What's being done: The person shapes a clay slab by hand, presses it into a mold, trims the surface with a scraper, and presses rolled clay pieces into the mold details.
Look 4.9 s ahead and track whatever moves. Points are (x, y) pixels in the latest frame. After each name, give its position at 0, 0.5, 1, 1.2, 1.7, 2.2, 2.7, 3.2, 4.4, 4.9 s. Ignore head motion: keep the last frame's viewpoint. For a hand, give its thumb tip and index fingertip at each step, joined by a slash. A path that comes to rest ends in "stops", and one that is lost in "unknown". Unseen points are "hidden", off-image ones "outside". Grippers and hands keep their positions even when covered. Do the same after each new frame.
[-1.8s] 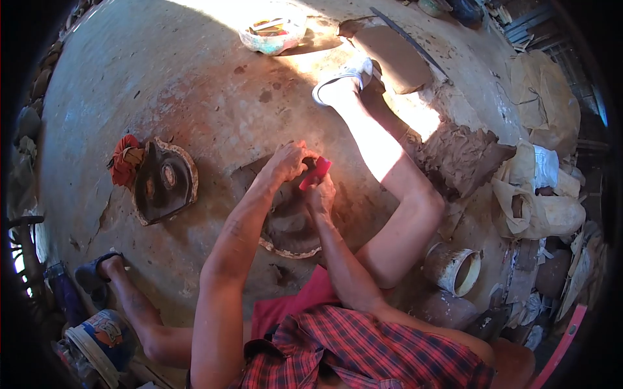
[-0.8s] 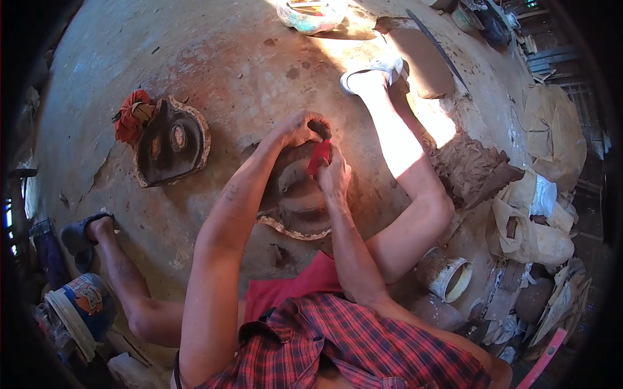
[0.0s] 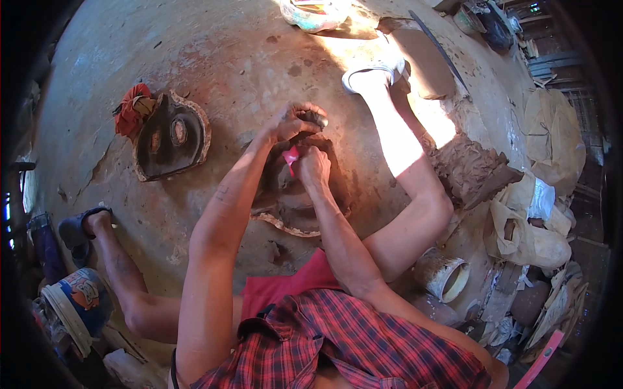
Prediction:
red plastic scraper: (291, 159) (276, 177) (244, 218) (246, 228) (264, 143) (530, 162) (492, 237) (484, 206) (333, 206) (273, 166)
clay-lined plaster mold: (297, 190) (297, 190) (297, 190) (297, 190) (297, 190) (297, 190) (297, 190) (297, 190) (281, 178) (270, 187)
wide strip of clay: (310, 122) (288, 124) (268, 126) (244, 126) (254, 35) (416, 73) (534, 115) hidden hidden hidden
left hand: (317, 131)/(326, 116) (303, 120)/(307, 104) (275, 120)/(277, 98) (239, 122)/(233, 93) outside (436, 50)/(402, 29) (542, 142)/(550, 126) (316, 186)/(309, 185) (242, 132)/(238, 119) (240, 189)/(240, 190)
right hand: (292, 157)/(295, 152) (283, 184)/(279, 175) (255, 220)/(255, 215) (255, 225)/(251, 220) (292, 143)/(287, 128) (530, 168)/(528, 163) (492, 243)/(491, 240) (482, 210)/(477, 209) (337, 205)/(339, 208) (280, 169)/(279, 163)

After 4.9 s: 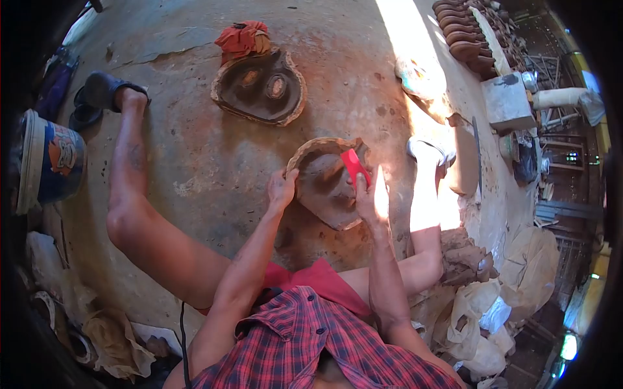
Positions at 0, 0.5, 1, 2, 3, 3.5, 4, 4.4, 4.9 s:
red plastic scraper: (355, 167) (285, 164) (294, 183) (392, 189) (386, 197) (383, 195) (357, 171) (350, 195) (369, 183)
small curved clay scrap: hidden hidden hidden (278, 203) (283, 196) (281, 202) (276, 207) (272, 211) (268, 216)
left hand: (298, 169)/(291, 169) (312, 198)/(305, 199) (326, 213)/(319, 211) (285, 247)/(275, 218) (288, 207)/(293, 195) (296, 213)/(293, 199) (341, 201)/(354, 156) (340, 201)/(359, 158) (331, 166)/(339, 145)
right hand: (360, 172)/(360, 168) (294, 172)/(296, 167) (303, 188)/(305, 181) (390, 194)/(388, 197) (388, 204)/(390, 200) (386, 202)/(391, 193) (368, 180)/(365, 168) (355, 193)/(353, 181) (372, 190)/(374, 181)

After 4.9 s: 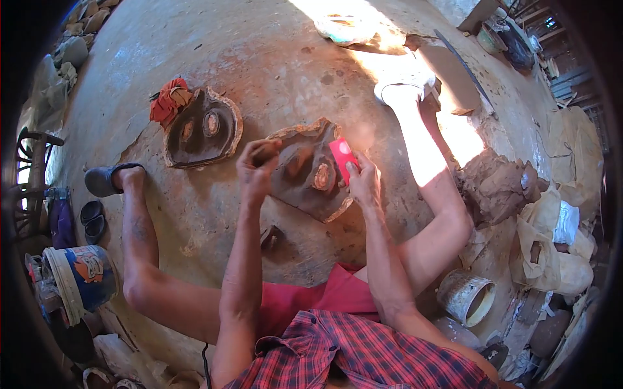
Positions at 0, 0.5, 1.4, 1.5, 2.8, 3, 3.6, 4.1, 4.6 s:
red plastic scraper: (344, 159) (311, 147) (361, 175) (369, 179) stops
long clay coil: (265, 153) (272, 155) (241, 173) (283, 192) (262, 205) (293, 210) (296, 208) (302, 208) (285, 200)
left hand: (285, 167)/(278, 142) (284, 173)/(272, 141) (268, 183)/(260, 165) (304, 206)/(295, 185) (224, 239)/(232, 152) (253, 263)/(271, 163) (266, 208)/(295, 150) (261, 199)/(300, 152) (255, 187)/(288, 150)
right hand: (346, 165)/(345, 154) (313, 151)/(312, 143) (365, 163)/(374, 154) (309, 189)/(310, 173) (278, 198)/(274, 165) (302, 200)/(299, 162) (305, 207)/(307, 157) (301, 195)/(312, 144) (288, 183)/(297, 145)

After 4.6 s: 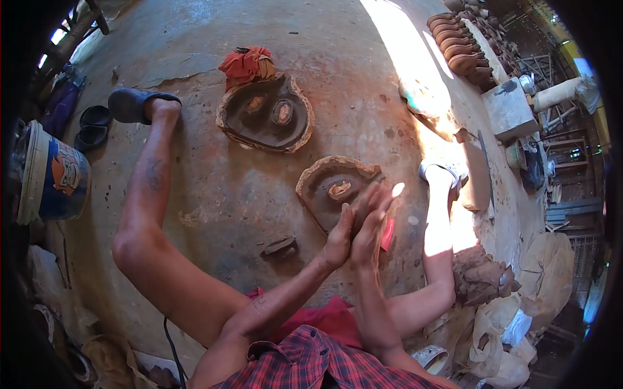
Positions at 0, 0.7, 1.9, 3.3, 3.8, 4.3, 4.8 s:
long clay coil: (357, 226) (322, 190) (310, 189) (319, 176) (324, 173) (330, 170) (336, 168)
left hand: (345, 203)/(371, 184) (311, 214)/(290, 176) (316, 195)/(298, 183) (322, 181)/(306, 166) (323, 177)/(313, 161) (331, 176)/(321, 160) (334, 174)/(324, 156)
right hand: (377, 215)/(385, 186) (336, 192)/(333, 180) (321, 186)/(315, 176) (331, 176)/(329, 168) (336, 176)/(336, 166) (340, 175)/(341, 169) (343, 173)/(345, 171)

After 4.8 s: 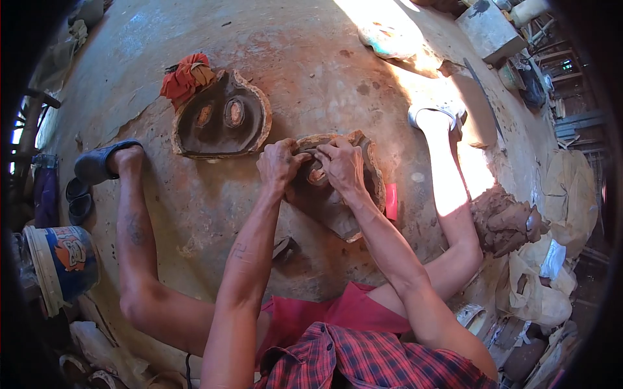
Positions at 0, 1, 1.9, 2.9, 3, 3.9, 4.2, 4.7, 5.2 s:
long clay coil: (309, 152) (315, 163) (319, 160) hidden hidden hidden hidden hidden hidden
left hand: (309, 158)/(293, 142) (313, 170)/(296, 161) (325, 163)/(306, 156) (347, 165)/(321, 157) (346, 162)/(320, 153) (303, 125)/(295, 127) (279, 185)/(284, 176) (285, 179)/(289, 168) (285, 179)/(289, 166)
right hand: (318, 154)/(320, 152) (326, 165)/(328, 159) (332, 158)/(333, 154) (384, 174)/(390, 171) (385, 173)/(391, 170) (364, 161)/(378, 145) (306, 200)/(293, 150) (302, 197)/(263, 149) (316, 167)/(341, 113)

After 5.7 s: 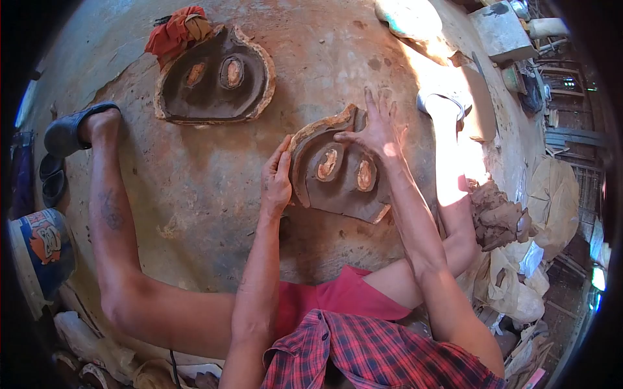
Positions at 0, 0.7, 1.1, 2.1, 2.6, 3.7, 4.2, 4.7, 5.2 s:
short clay coil: hidden hidden hidden hidden (407, 223) (394, 227) (377, 225) (365, 206) (373, 206)
left hand: (286, 149)/(289, 134) (285, 150)/(289, 136) (284, 151)/(291, 138) (282, 152)/(281, 137) (359, 186)/(362, 158) (335, 238)/(378, 166) (337, 205)/(375, 171) (344, 173)/(368, 149) (380, 212)/(386, 187)
right hand: (336, 141)/(374, 92) (322, 155)/(335, 137) (317, 227)/(314, 187) (389, 197)/(399, 174) (409, 193)/(416, 160) (379, 214)/(403, 150) (342, 257)/(381, 172) (408, 208)/(413, 185) (362, 229)/(372, 224)

